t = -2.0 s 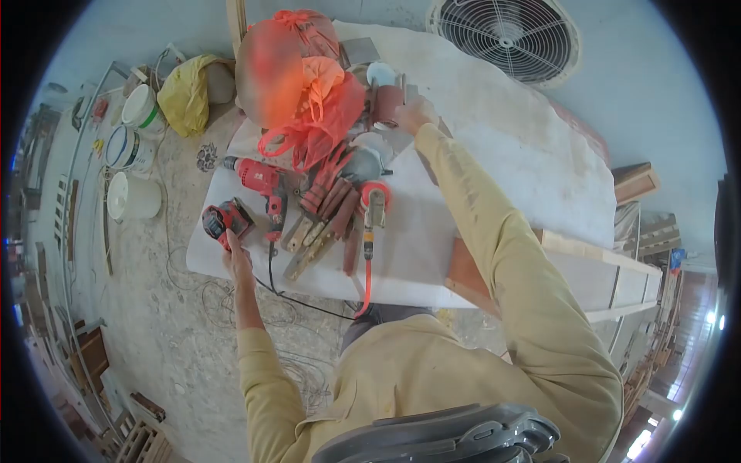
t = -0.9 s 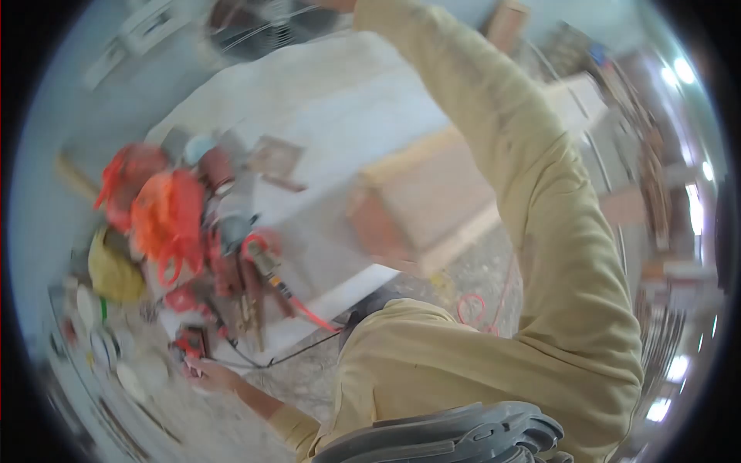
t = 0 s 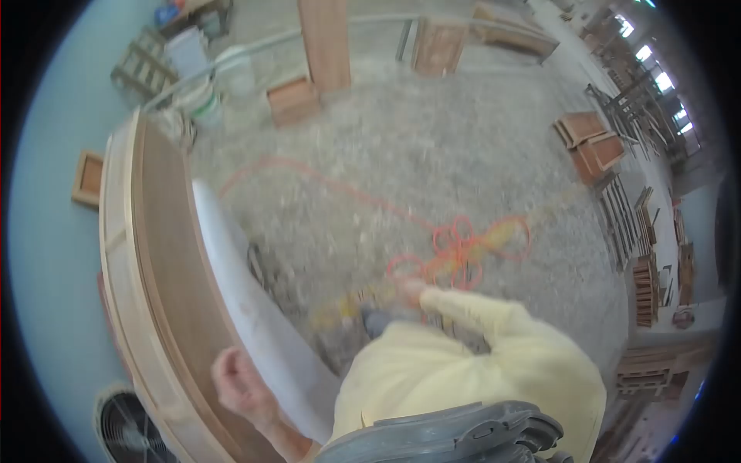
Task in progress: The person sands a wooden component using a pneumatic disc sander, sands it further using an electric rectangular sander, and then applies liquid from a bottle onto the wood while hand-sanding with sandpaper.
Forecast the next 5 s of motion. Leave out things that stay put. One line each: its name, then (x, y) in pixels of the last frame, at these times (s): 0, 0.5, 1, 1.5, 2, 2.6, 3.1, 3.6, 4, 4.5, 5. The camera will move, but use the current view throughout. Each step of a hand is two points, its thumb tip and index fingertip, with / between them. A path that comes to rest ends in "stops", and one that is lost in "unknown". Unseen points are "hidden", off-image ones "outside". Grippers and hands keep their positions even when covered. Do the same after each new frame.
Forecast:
small white glue bottle with nozzle: hidden (445, 72) (445, 72) (445, 72) (445, 72) (445, 72) (445, 72) (450, 63) (453, 55) (458, 47) (466, 32)
left hand: (238, 361)/(230, 351) (300, 188)/(299, 189) (341, 82)/(340, 80) (423, 50)/(419, 54) (439, 40)/(436, 43) (449, 36)/(447, 38) (451, 47)/(450, 47) (442, 50)/(441, 48) (451, 45)/(446, 44) (472, 18)/(470, 18) (466, 34)/(462, 35)
right hand: (403, 300)/(408, 295) (390, 225)/(399, 226) (425, 207)/(433, 214) (483, 111)/(487, 115) (484, 89)/(486, 94) (475, 55)/(478, 60) (451, 62)/(453, 64) (444, 68)/(445, 69) (454, 53)/(453, 55) (472, 7)/(471, 7) (468, 24)/(468, 24)

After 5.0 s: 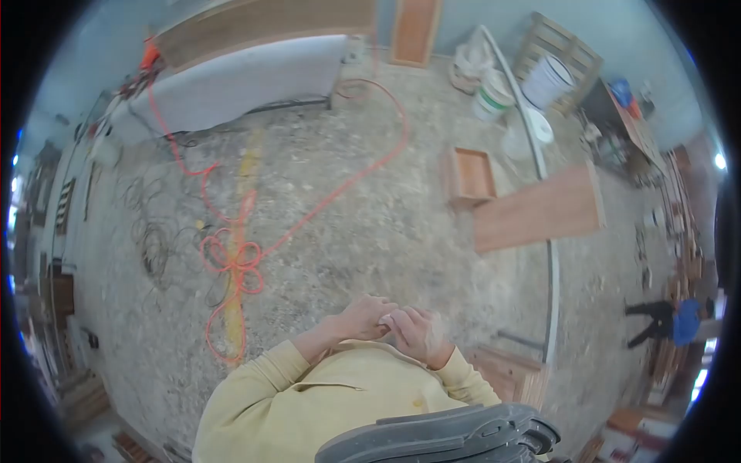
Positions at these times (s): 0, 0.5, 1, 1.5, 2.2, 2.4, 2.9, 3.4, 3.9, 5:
small white glue bottle with nozzle: (386, 321) (294, 155) (214, 83) (181, 53) (146, 65) (149, 67) (161, 72) (161, 74) hidden (175, 23)
reddish-brown piece of sandpaper: hidden hidden hidden hidden hidden (179, 45) (179, 45) (174, 34) (169, 10) (170, 31)
left hand: (390, 327)/(392, 317) (305, 164)/(307, 153) (229, 96)/(225, 98) (186, 46)/(184, 50) (149, 58)/(150, 60) (152, 61)/(152, 63) (163, 67)/(163, 70) (163, 69)/(163, 72) (137, 58)/(138, 60) (180, 16)/(180, 20)
right hand: (391, 323)/(393, 323) (286, 144)/(286, 141) (203, 64)/(208, 68) (210, 17)/(216, 16) outside (173, 10)/(177, 7) (176, 41)/(181, 38) (173, 34)/(176, 34) (168, 9)/(171, 8) (169, 30)/(171, 29)

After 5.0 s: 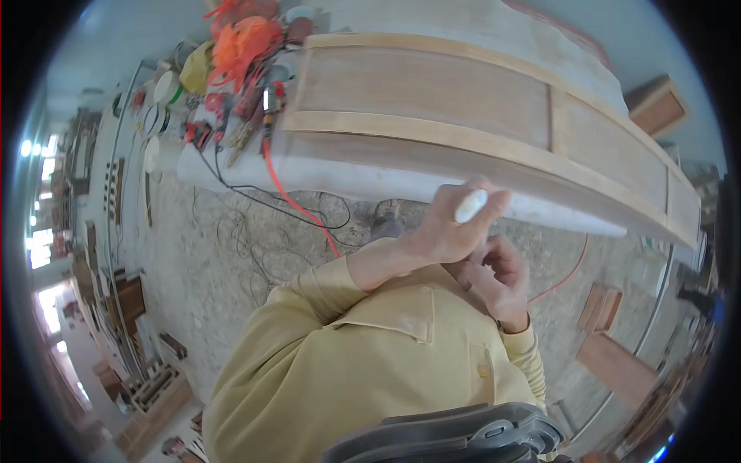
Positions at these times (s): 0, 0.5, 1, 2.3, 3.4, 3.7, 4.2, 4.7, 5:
small white glue bottle with nozzle: (470, 207) (411, 200) (450, 209) (395, 193) (385, 174) (378, 168) stops
reddish-brown piece of sandpaper: (468, 270) (448, 236) (425, 198) hidden (293, 163) (300, 175) (300, 174) (295, 174) (298, 181)
left hand: (496, 190)/(491, 206) (416, 213)/(414, 205) (369, 166)/(355, 136) (358, 137)/(356, 113) (327, 155)/(319, 142) (329, 173)/(325, 171) (325, 178)/(315, 177) (317, 179)/(305, 176) (315, 188)/(311, 186)
right hand: (462, 264)/(475, 268) (390, 202)/(414, 155) (426, 209)/(432, 204) (378, 196)/(392, 188) (371, 172)/(381, 177) (365, 164)/(372, 178) (365, 166)/(370, 177) (361, 164)/(363, 180) (363, 164)/(365, 182)

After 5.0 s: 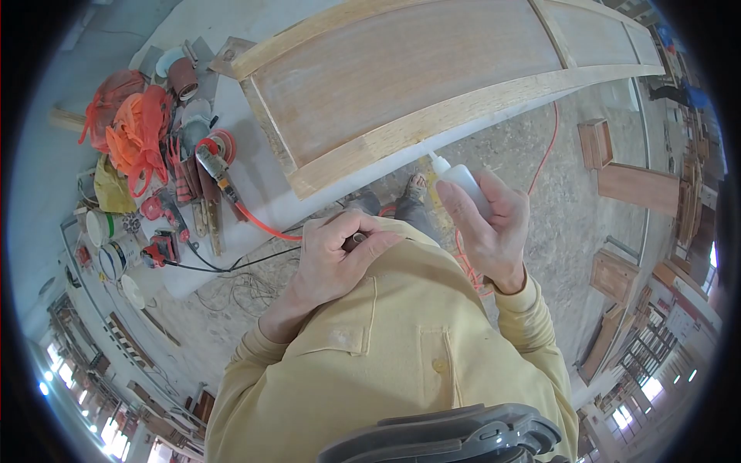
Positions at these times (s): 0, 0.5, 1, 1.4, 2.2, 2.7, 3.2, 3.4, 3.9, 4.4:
small white glue bottle with nozzle: (459, 185) (461, 185) (456, 186) (388, 244) (456, 278) (427, 225) (405, 204) (407, 199) (454, 181) (497, 238)
reddish-brown piece of sandpaper: (355, 241) (350, 237) (350, 241) (395, 246) (492, 256) (486, 186) (433, 145) (434, 142) (482, 131) (508, 176)
left hand: (391, 238)/(382, 238) (381, 224)/(382, 228) (384, 224)/(385, 228) (419, 254)/(409, 183) (474, 254)/(483, 234) (448, 196)/(430, 196) (410, 172)/(403, 185) (415, 167)/(403, 179) (449, 163)/(441, 170) (504, 216)/(505, 197)
right hand: (445, 185)/(454, 201) (451, 184)/(450, 190) (446, 185)/(448, 191) (418, 244)/(381, 237) (502, 281)/(499, 278) (479, 159)/(490, 142) (410, 133)/(427, 104) (415, 135)/(429, 103) (458, 125)/(472, 97) (523, 222)/(513, 215)

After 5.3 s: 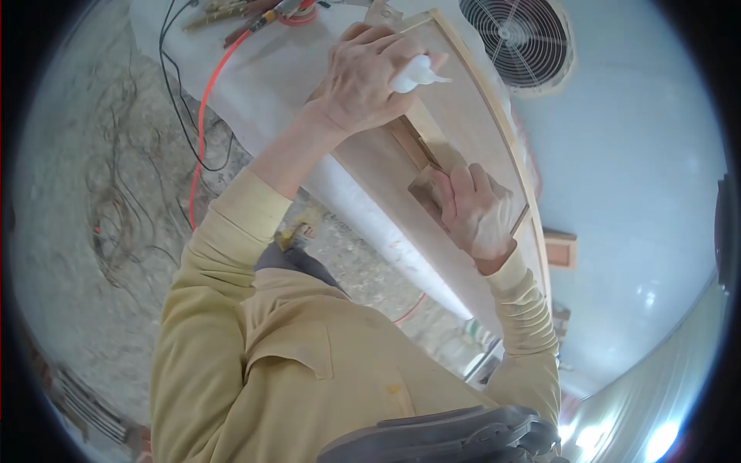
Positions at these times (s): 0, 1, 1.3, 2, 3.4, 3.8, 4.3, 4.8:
small white glue bottle with nozzle: (415, 74) (408, 59) (405, 58) (410, 61) (408, 56) (410, 58) (416, 56) (417, 57)
reddish-brown piece of sandpaper: (428, 192) (411, 171) (409, 166) (429, 199) (431, 176) (432, 205) (401, 160) (414, 181)
left hand: (424, 65)/(420, 56) (410, 65)/(409, 44) (408, 64)/(409, 46) (411, 63)/(400, 42) (417, 58)/(419, 45) (409, 62)/(419, 46) (413, 66)/(414, 44) (416, 70)/(417, 43)
right hand: (435, 176)/(459, 189) (415, 142)/(434, 153) (412, 142)/(432, 152) (439, 175)/(449, 180) (409, 158)/(420, 139) (440, 186)/(458, 192) (414, 141)/(422, 144) (417, 151)/(424, 149)

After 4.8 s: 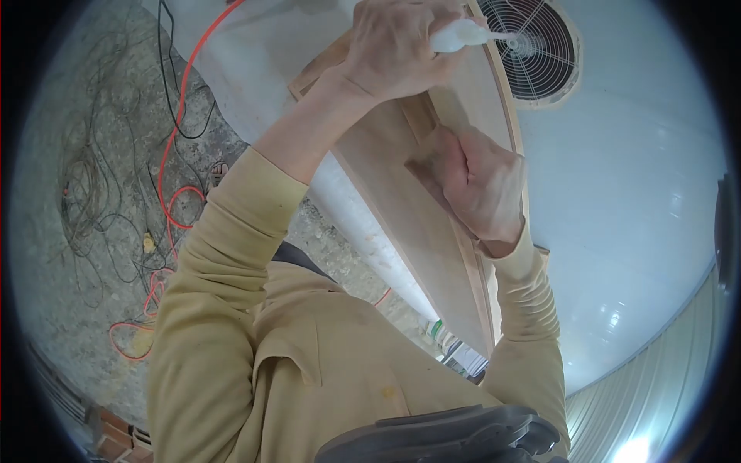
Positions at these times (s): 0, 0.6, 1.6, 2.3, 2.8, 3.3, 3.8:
small white glue bottle with nozzle: (460, 36) (460, 37) (447, 38) (430, 26) outside outside outside
reddish-brown piece of sandpaper: (427, 169) (434, 183) (471, 228) (425, 241) (329, 132) (283, 39) (341, 29)
left hand: (453, 50)/(464, 22) (452, 42)/(455, 20) (460, 41)/(468, 34) (471, 46)/(458, 47) outside outside (417, 41)/(396, 49)
right hand: (436, 136)/(443, 136) (442, 139)/(450, 137) (453, 182)/(449, 165) (440, 223)/(482, 203) (302, 130)/(369, 76) (278, 41)/(326, 30) (432, 25)/(496, 66)

